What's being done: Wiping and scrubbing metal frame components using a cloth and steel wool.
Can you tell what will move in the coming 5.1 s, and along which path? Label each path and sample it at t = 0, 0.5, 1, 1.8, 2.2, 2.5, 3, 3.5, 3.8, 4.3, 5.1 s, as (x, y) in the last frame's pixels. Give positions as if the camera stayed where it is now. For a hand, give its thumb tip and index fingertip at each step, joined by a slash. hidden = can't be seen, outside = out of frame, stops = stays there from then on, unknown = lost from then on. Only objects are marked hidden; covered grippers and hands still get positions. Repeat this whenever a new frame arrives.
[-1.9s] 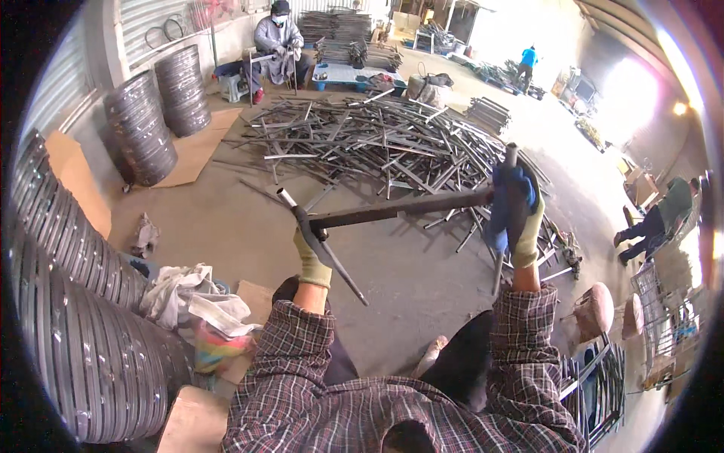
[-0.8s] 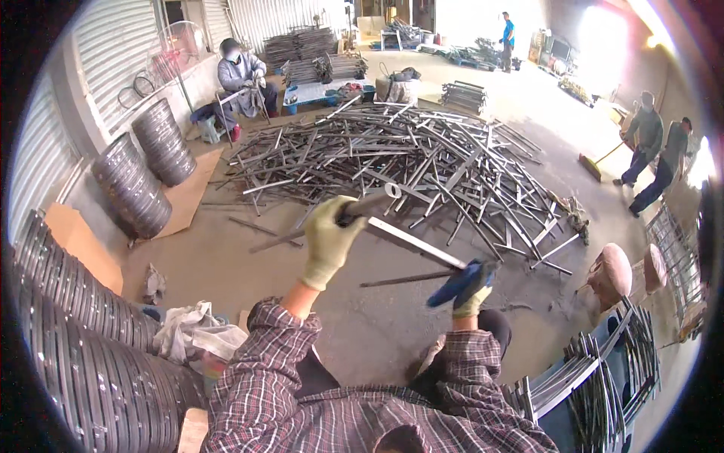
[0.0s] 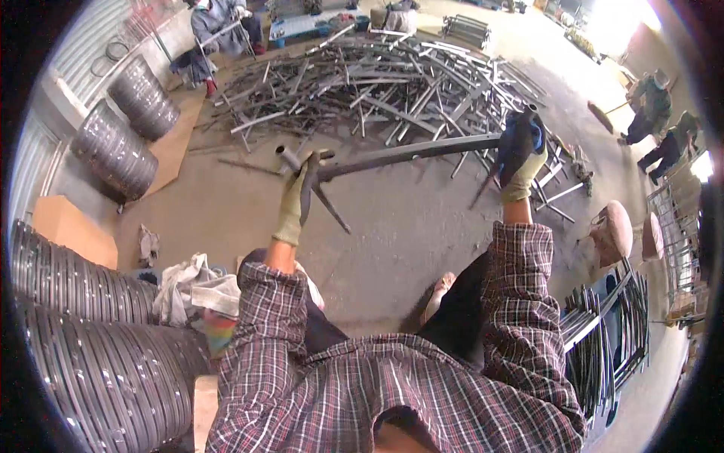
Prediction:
H-shaped metal tube frame: (409, 152) (412, 170) (395, 163) (442, 177) (465, 181) (469, 197) (441, 192) (390, 190) (372, 202) (368, 208) (386, 206)
blue cloth: (515, 142) (484, 205) (518, 358) (463, 427) hidden hidden hidden hidden hidden hidden hidden
steel wool wad: hidden hidden (479, 369) (479, 369) (474, 344) (542, 254) (390, 206) (294, 192) (268, 205) (273, 213) (305, 209)
left hand: (315, 159)/(327, 155) (313, 159)/(313, 152) (313, 150)/(306, 131) (351, 124)/(347, 112) (407, 126)/(403, 120) (433, 164)/(430, 131) (386, 164)/(388, 162) (315, 168)/(334, 156) (284, 180)/(288, 168) (283, 191)/(290, 177) (300, 187)/(309, 174)
right hand: (523, 123)/(524, 114) (506, 172)/(505, 165) (541, 334)/(540, 328) (445, 396)/(447, 397) (466, 339)/(473, 341) (517, 243)/(532, 228) (398, 215)/(390, 176) (349, 215)/(331, 178) (310, 227)/(292, 201) (292, 215)/(286, 200) (342, 218)/(350, 195)

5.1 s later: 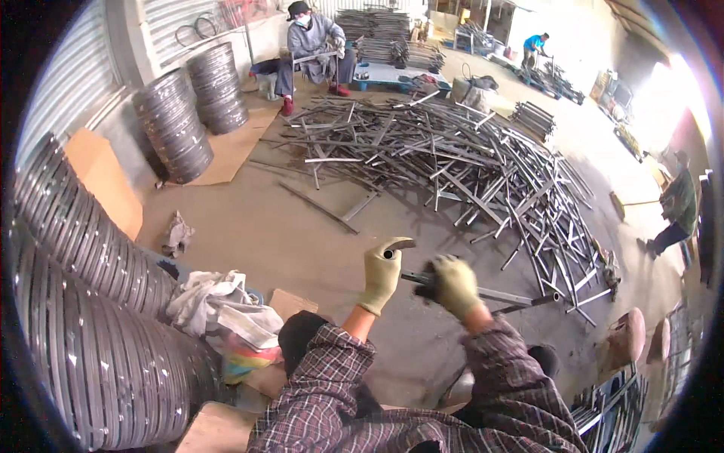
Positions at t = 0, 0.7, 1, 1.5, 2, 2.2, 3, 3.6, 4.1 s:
H-shaped metal tube frame: (473, 291) (466, 290) (484, 284) (484, 293) (490, 279) (493, 264) (479, 246) (485, 246) (485, 244)
steel wool wad: (431, 285) (485, 302) (419, 272) (469, 288) (500, 285) (438, 275) (460, 247) (461, 252) (485, 245)
left hand: (394, 250)/(407, 240) (405, 250)/(415, 240) (409, 242)/(420, 232) (419, 251)/(431, 243) (431, 250)/(444, 247) (431, 249)/(444, 243) (429, 234)/(440, 221) stops
right hand: (421, 290)/(432, 269) (477, 302)/(491, 283) (420, 270)/(426, 257) (466, 287)/(472, 277) (496, 278)/(500, 272) (435, 272)/(443, 258) (456, 247)/(463, 240) (440, 259)/(446, 246) (470, 250)/(475, 239)

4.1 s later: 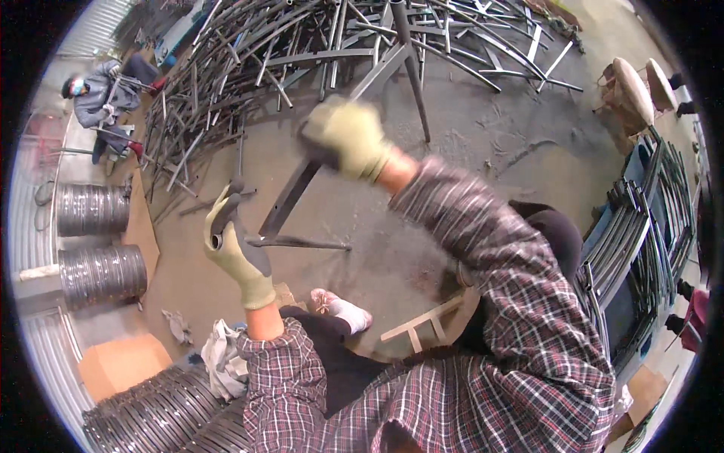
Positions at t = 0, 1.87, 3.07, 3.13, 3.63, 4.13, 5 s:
H-shaped metal tube frame: (330, 130) (330, 112) (306, 243) (309, 244) (313, 238) (341, 237) (359, 250)
steel wool wad: (317, 145) (355, 164) (311, 128) (310, 163) (303, 231) (352, 155) (419, 307)
left hand: (236, 210)/(235, 187) (252, 214)/(235, 184) (323, 245)/(295, 219) (320, 252)/(293, 226) (321, 252)/(308, 226) (346, 246)/(325, 212) (302, 208)/(311, 190)
right hand: (324, 147)/(317, 130) (354, 130)/(343, 132) (305, 112)/(317, 105) (296, 156)/(308, 147) (284, 224)/(291, 207) (341, 147)/(354, 131) (400, 303)/(397, 284)

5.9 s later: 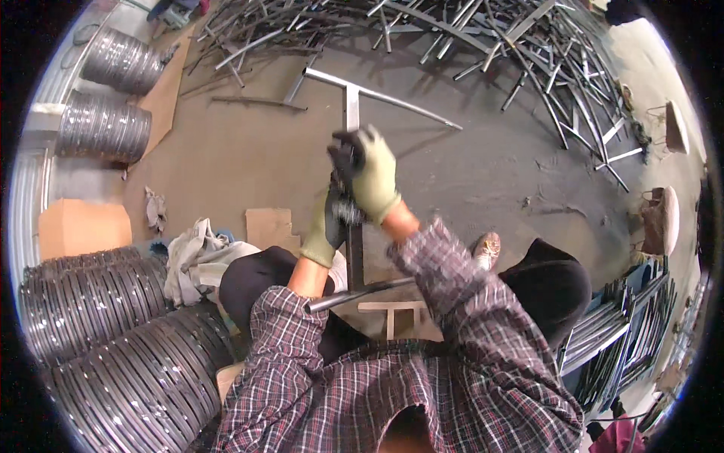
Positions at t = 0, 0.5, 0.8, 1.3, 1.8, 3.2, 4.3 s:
H-shaped metal tube frame: (352, 187) (355, 180) (352, 183) (350, 200) (346, 186) (354, 190) (370, 199)
steel wool wad: (347, 202) (353, 242) (350, 197) (364, 295) (347, 302) (357, 180) (384, 124)
left hand: (334, 182)/(352, 178) (326, 162)/(357, 148) (319, 161)/(352, 149) (333, 154)/(352, 170) (333, 155)/(356, 157) (324, 178)/(354, 169) (356, 175)/(383, 182)
right hand: (335, 151)/(342, 137) (348, 224)/(342, 203) (337, 135)/(344, 122) (365, 258)/(369, 252) (335, 259)/(340, 247) (314, 129)/(317, 117) (401, 55)/(398, 50)

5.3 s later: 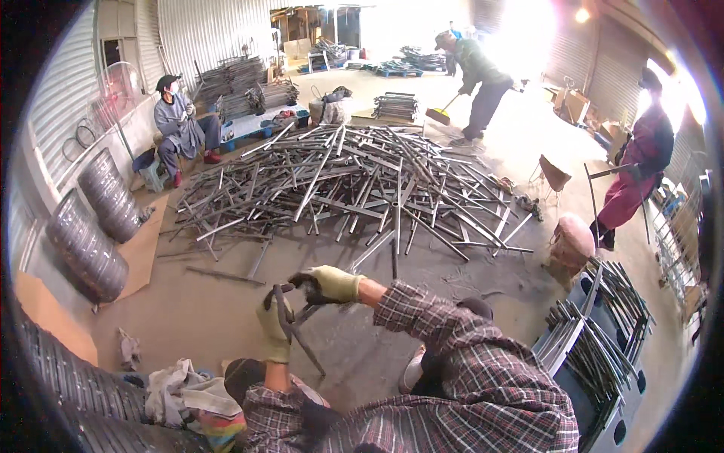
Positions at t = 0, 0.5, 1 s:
H-shaped metal tube frame: (336, 283) (345, 285) (358, 274)
steel wool wad: (313, 293) (372, 240) (406, 221)
left hand: (274, 290)/(287, 288) (297, 293)/(307, 296) (296, 295)/(304, 289)
right hand: (310, 296)/(292, 281) (362, 239)/(366, 233) (407, 210)/(403, 207)

